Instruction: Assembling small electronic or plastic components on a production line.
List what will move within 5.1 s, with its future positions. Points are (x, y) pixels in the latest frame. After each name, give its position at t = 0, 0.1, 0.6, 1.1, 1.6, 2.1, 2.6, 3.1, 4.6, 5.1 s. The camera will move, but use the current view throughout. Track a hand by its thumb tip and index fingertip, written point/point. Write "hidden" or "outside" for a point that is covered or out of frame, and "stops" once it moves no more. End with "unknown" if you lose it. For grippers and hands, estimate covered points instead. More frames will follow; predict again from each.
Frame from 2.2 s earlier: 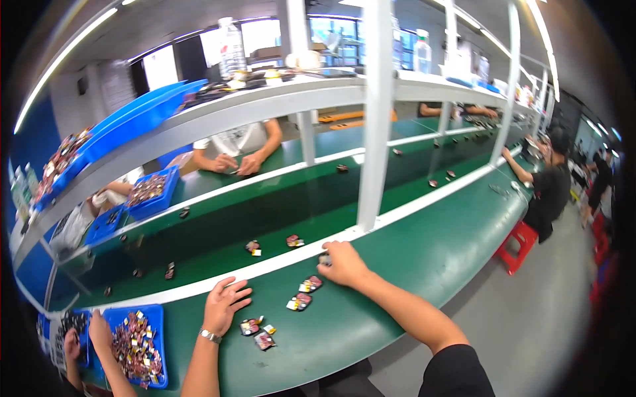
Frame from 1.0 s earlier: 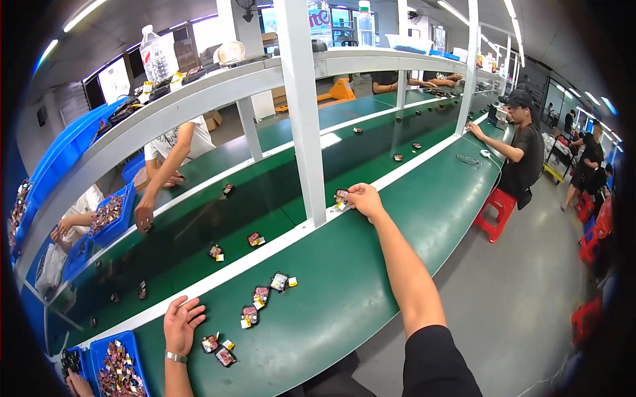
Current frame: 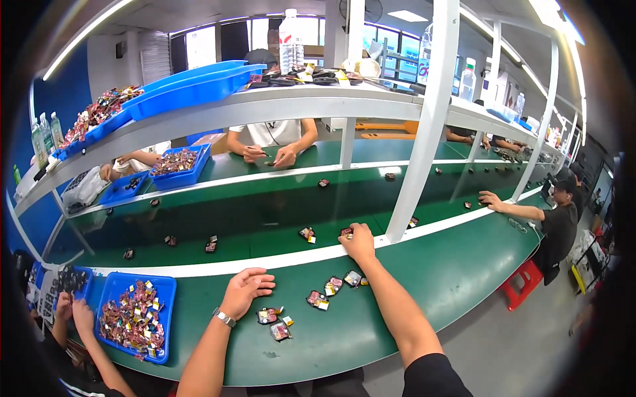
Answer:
small black module with red board and battery: (307, 234) (307, 234) (307, 234) (295, 240) (246, 287) (255, 286) (259, 282) (259, 281) (263, 278) (262, 276)
right hand: (340, 239)/(351, 228) (340, 238)/(352, 228) (341, 230)/(359, 222) (304, 247)/(309, 225) (273, 285)/(268, 273) (274, 284)/(269, 280) (273, 286)/(271, 282) (273, 283)/(271, 279) (266, 285)/(262, 279) (262, 285)/(257, 278)

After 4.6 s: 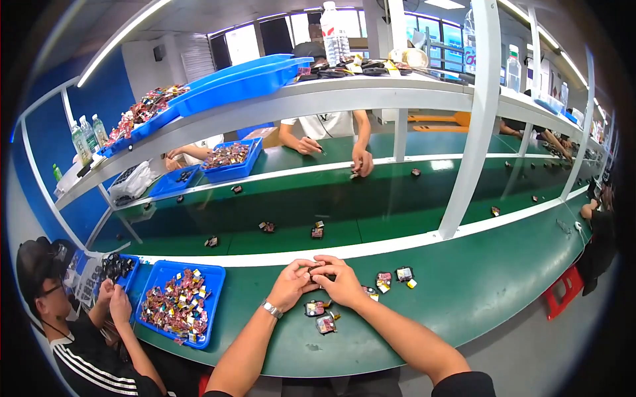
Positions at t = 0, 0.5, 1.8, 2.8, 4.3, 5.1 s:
small black module with red board and battery: (314, 271) (315, 269) (313, 271) (348, 225) (424, 218) (424, 218)
small black module with red board and battery: (317, 230) (317, 230) (317, 230) (317, 230) (305, 274) (310, 276)
right hand: (316, 278)/(313, 272) (312, 277)/(308, 271) (318, 273)/(318, 270) (347, 232)/(361, 221) (322, 282)/(318, 275) (321, 285)/(320, 281)

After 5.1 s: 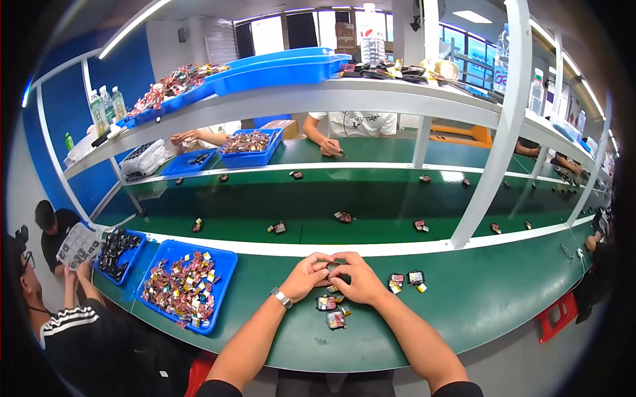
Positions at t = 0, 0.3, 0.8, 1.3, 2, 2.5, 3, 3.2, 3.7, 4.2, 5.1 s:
small black module with red board and battery: (332, 270) (340, 269) (343, 267) (342, 267) (341, 266) (336, 265) (332, 263) (333, 263) (334, 264) (356, 247) (454, 224)
small black module with red board and battery: (343, 216) (343, 216) (343, 216) (343, 216) (343, 216) (343, 216) (343, 216) (343, 216) (343, 216) (343, 216) (355, 252)
right hand: (334, 281)/(333, 277) (333, 277)/(332, 273) (333, 274)/(333, 271) (331, 275)/(330, 272) (332, 276)/(329, 268) (332, 270)/(331, 263) (331, 272)/(331, 267) (332, 271)/(332, 266) (333, 270)/(332, 264) (355, 249)/(356, 241) (364, 258)/(358, 231)

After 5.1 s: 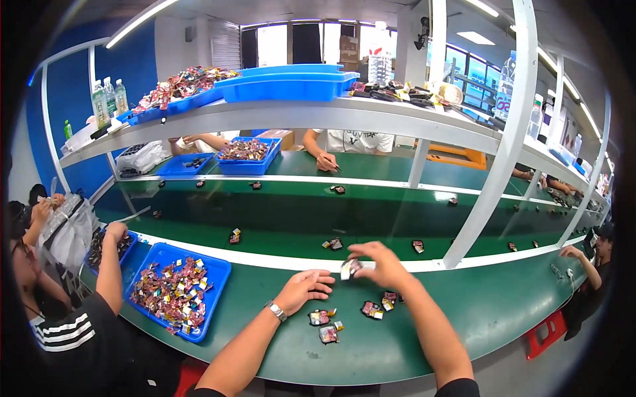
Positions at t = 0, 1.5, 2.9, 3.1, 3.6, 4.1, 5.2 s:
small black module with red board and battery: (352, 268) (341, 291) (345, 286) (348, 285) (368, 282) (358, 286) (385, 282)
left hand: (317, 274)/(327, 273) (324, 289)/(332, 278) (321, 284)/(326, 277) (322, 283)/(326, 276) (317, 284)/(321, 275) (323, 284)/(327, 276) (313, 284)/(318, 275)
right hand: (359, 274)/(354, 247) (332, 292)/(332, 290) (327, 290)/(324, 282) stops

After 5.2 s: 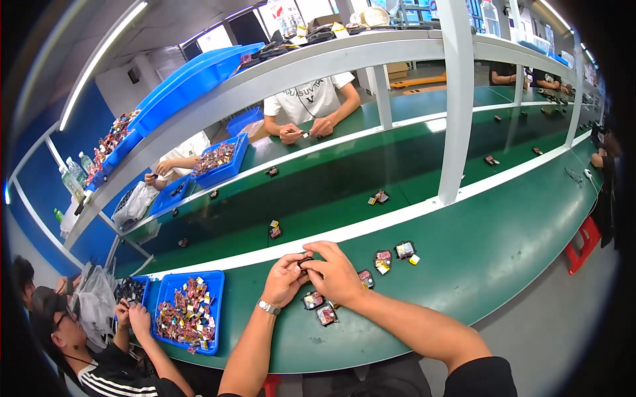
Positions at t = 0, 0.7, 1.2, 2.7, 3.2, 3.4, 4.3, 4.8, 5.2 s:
small black module with red board and battery: (304, 265) (305, 265) (306, 263) (312, 260) (310, 254) (349, 208) (385, 198) stops
small black module with silver face and battery: (380, 198) (380, 198) (380, 198) (380, 198) (380, 198) (380, 198) (407, 195) (255, 299) (274, 274)
left hand: (299, 267)/(301, 256) (298, 267)/(303, 257) (299, 265)/(303, 256) (304, 262)/(309, 253) (301, 259)/(305, 247) (302, 256)/(307, 242) (307, 258)/(314, 247) (314, 265)/(327, 266) (306, 261)/(316, 257)
right hand: (312, 271)/(307, 266) (312, 271)/(308, 265) (311, 271)/(306, 266) (317, 269)/(310, 261) (314, 262)/(311, 250) (346, 213)/(346, 206) (423, 190)/(426, 179) (334, 281)/(317, 250) (388, 203)/(391, 180)

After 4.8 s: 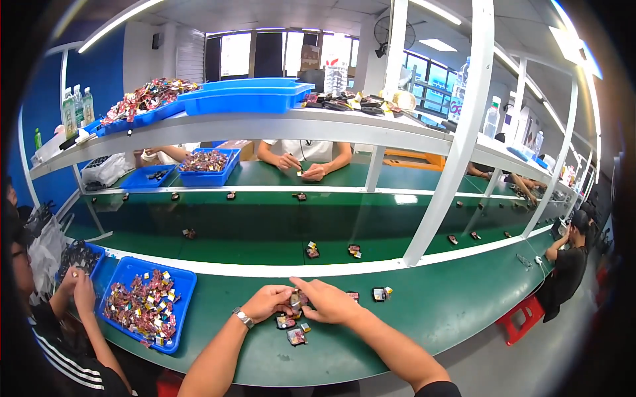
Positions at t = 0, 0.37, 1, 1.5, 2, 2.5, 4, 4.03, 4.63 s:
small black module with red board and battery: (355, 250) (355, 250) (361, 250) (367, 250) (389, 248) stops
small black module with silver face and battery: (296, 300) (307, 284) (341, 273) (334, 272) (298, 273) (277, 289) (312, 282) (311, 282) (318, 280)
left hand: (289, 291)/(299, 295) (282, 286)/(290, 285) (271, 285)/(279, 284) (272, 286)/(279, 284) (279, 281)/(281, 274) (286, 288)/(292, 279) (279, 285)/(285, 279) stops
right hand: (308, 308)/(298, 278) (360, 254)/(367, 236) (360, 250)/(364, 239) (364, 250)/(366, 247) (304, 291)/(297, 282) (293, 296)/(291, 292) (289, 293)/(287, 287) stops

